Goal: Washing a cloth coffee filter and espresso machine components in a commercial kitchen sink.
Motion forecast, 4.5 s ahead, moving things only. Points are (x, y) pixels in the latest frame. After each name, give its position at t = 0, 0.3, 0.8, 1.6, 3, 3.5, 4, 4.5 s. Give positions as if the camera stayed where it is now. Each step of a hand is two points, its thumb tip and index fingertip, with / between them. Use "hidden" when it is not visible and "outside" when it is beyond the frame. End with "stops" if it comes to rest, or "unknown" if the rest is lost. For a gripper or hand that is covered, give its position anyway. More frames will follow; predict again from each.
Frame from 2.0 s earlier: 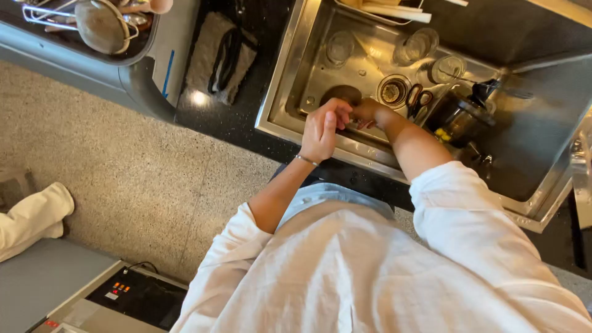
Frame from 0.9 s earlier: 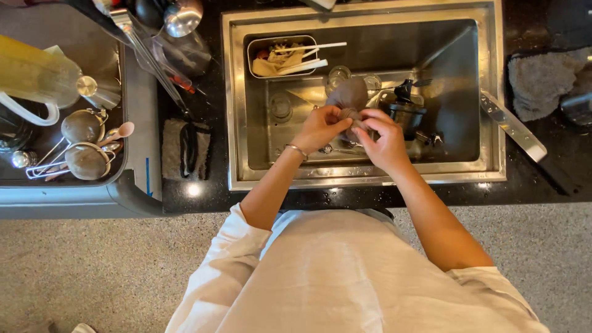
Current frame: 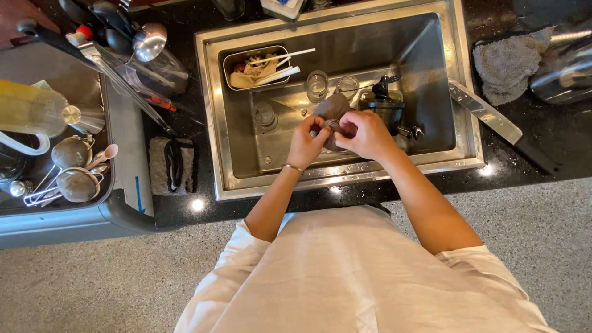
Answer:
brown cloth filter bag: (332, 115) (332, 120) (333, 122) (333, 125) (328, 130) (318, 135) (321, 136) (318, 142)
left hand: (328, 128)/(323, 127) (326, 129)/(324, 130) (333, 140)/(329, 130) (331, 135)/(329, 132) (324, 151)/(327, 134) (315, 145)/(318, 126) (321, 147)/(317, 135) (324, 149)/(318, 129)
right hand: (336, 135)/(346, 128) (336, 141)/(345, 130) (340, 143)/(346, 133) (341, 145)/(347, 135) (333, 144)/(336, 128) (323, 144)/(321, 126) (326, 145)/(329, 136) (331, 140)/(327, 130)

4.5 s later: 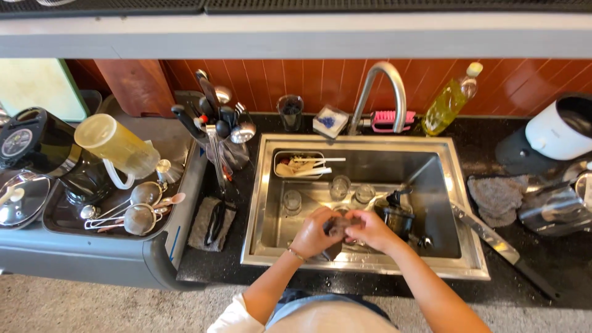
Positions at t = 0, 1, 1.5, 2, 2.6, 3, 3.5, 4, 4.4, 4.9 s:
brown cloth filter bag: (337, 229) (347, 218) (343, 201) (349, 220) (343, 223) (342, 226) (352, 213) (356, 211) (361, 204) (353, 204)
left hand: (342, 234)/(339, 217) (340, 209)/(341, 209) (340, 222)/(339, 220) (346, 221)/(346, 200) (344, 231)/(343, 201) (344, 221)/(346, 204) (347, 213)/(345, 210) (354, 227)/(356, 231) (360, 217)/(355, 202) (354, 229)/(349, 233)
right hand: (347, 231)/(344, 223) (351, 224)/(354, 211) (360, 207)/(363, 198) (359, 204)/(362, 201) (360, 216)/(363, 217) (360, 219)/(354, 208) (362, 206)/(363, 196) (365, 195)/(369, 190) (366, 205)/(365, 194) (359, 203)/(353, 195)

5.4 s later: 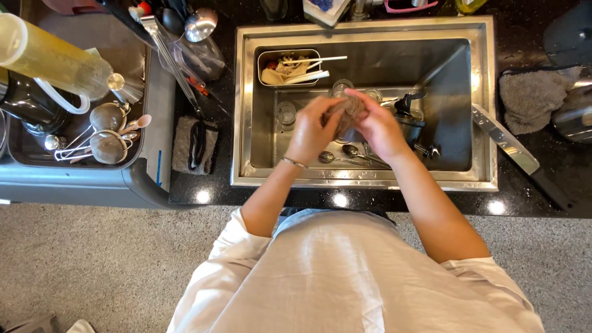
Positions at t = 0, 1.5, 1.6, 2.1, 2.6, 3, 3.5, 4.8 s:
brown cloth filter bag: (348, 113) (336, 128) (331, 127) (346, 130) (342, 130) (336, 128) (302, 140) (311, 126)
left hand: (343, 110)/(341, 98) (308, 105)/(323, 106) (310, 102)/(324, 109) (325, 131)/(327, 127) (342, 116)/(349, 109) (337, 115)/(341, 106) (305, 129)/(291, 120) (315, 104)/(321, 94)
right hand: (363, 115)/(349, 89) (360, 129)/(360, 117) (353, 126)/(346, 123) (375, 110)/(348, 107) (366, 124)/(375, 106) (355, 110)/(327, 113) (315, 122)/(302, 126) (325, 123)/(307, 127)

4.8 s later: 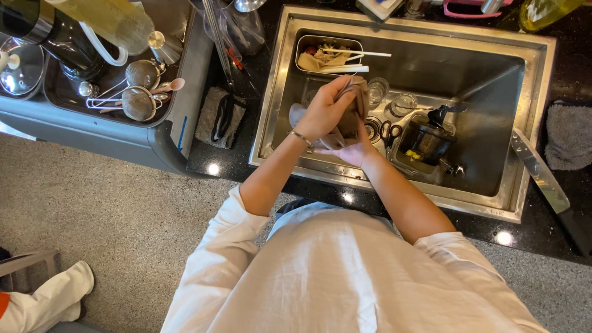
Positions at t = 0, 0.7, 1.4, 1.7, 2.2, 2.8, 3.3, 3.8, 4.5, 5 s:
brown cloth filter bag: (342, 117) (355, 106) (334, 96) (332, 79) (334, 69) (338, 66) (340, 58) (323, 56) (330, 48) (338, 53)
left hand: (354, 94)/(362, 85) (324, 109)/(326, 82) (305, 96)/(313, 86) (309, 81)/(311, 80) (308, 84)/(307, 82) (309, 72)/(306, 62) (317, 72)/(322, 67) (310, 55)/(314, 53) (318, 45)/(321, 52) (322, 38)/(327, 42)
right hand: (356, 116)/(335, 116) (375, 92)/(347, 88) (361, 86)/(337, 94) (348, 72)/(327, 78) (345, 75)/(329, 76) (361, 72)/(329, 84) (332, 71)/(325, 73) (317, 81)/(314, 67) (317, 77)/(324, 68) (332, 79)/(333, 71)

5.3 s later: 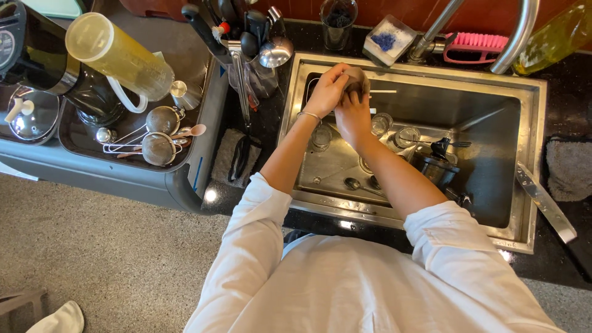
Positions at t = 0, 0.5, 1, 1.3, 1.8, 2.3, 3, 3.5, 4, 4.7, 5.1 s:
brown cloth filter bag: (355, 82) (363, 88) (355, 79) (361, 71) (356, 80) (355, 81) (361, 86) (360, 78) (364, 80) (367, 81) (375, 83)
left hand: (347, 74)/(354, 74) (356, 80)/(359, 79) (342, 71)/(348, 68) (355, 68)/(362, 59) (340, 107)/(332, 102) (328, 83)/(326, 85) (342, 80)/(340, 80) (344, 101)/(336, 88) (338, 87)/(338, 86) (349, 74)/(349, 70) (357, 78)/(358, 73)
right hand: (340, 109)/(340, 97) (345, 105)/(343, 92) (342, 104)/(340, 96) (349, 95)/(347, 89) (360, 74)/(363, 70) (344, 90)/(352, 87) (336, 102)/(350, 89) (365, 72)/(371, 70) (362, 83)/(369, 77) (353, 91)/(367, 82) (358, 85)/(367, 90)

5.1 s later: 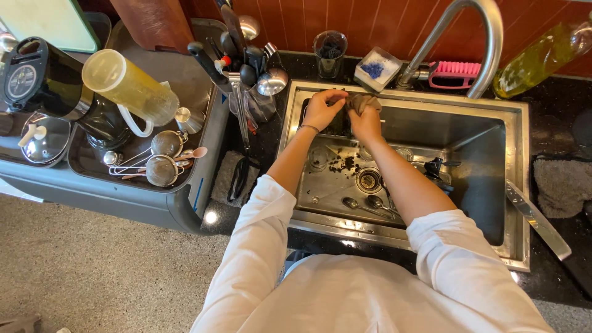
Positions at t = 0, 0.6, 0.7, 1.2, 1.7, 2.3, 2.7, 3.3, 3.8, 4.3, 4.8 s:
brown cloth filter bag: (362, 105) (372, 101) (377, 102) (383, 113) (416, 167) (417, 174) (390, 169) (399, 157) (390, 144) (420, 147) (411, 139)
metal faucet handle: (424, 72) (424, 72) (424, 72) (424, 72) (424, 72) (424, 72) (424, 72) (445, 72) (489, 69) stops
left hand: (344, 100)/(345, 95) (346, 131)/(350, 108) (344, 127)/(353, 109) (344, 136)/(347, 112) (361, 157)/(360, 159) (389, 163)/(387, 162) (400, 150)/(397, 152) (403, 126)/(402, 135) (408, 113)/(403, 121) (449, 111)/(440, 116) (386, 150)/(380, 153)
right hand: (346, 107)/(354, 111) (372, 98)/(377, 104) (379, 100)/(380, 106) (392, 104)/(386, 108) (451, 147)/(427, 142) (443, 165)/(434, 167) (433, 107)/(430, 102) (423, 74)/(434, 56) (415, 106)/(409, 103) (430, 128)/(427, 128) (426, 111)/(433, 115)

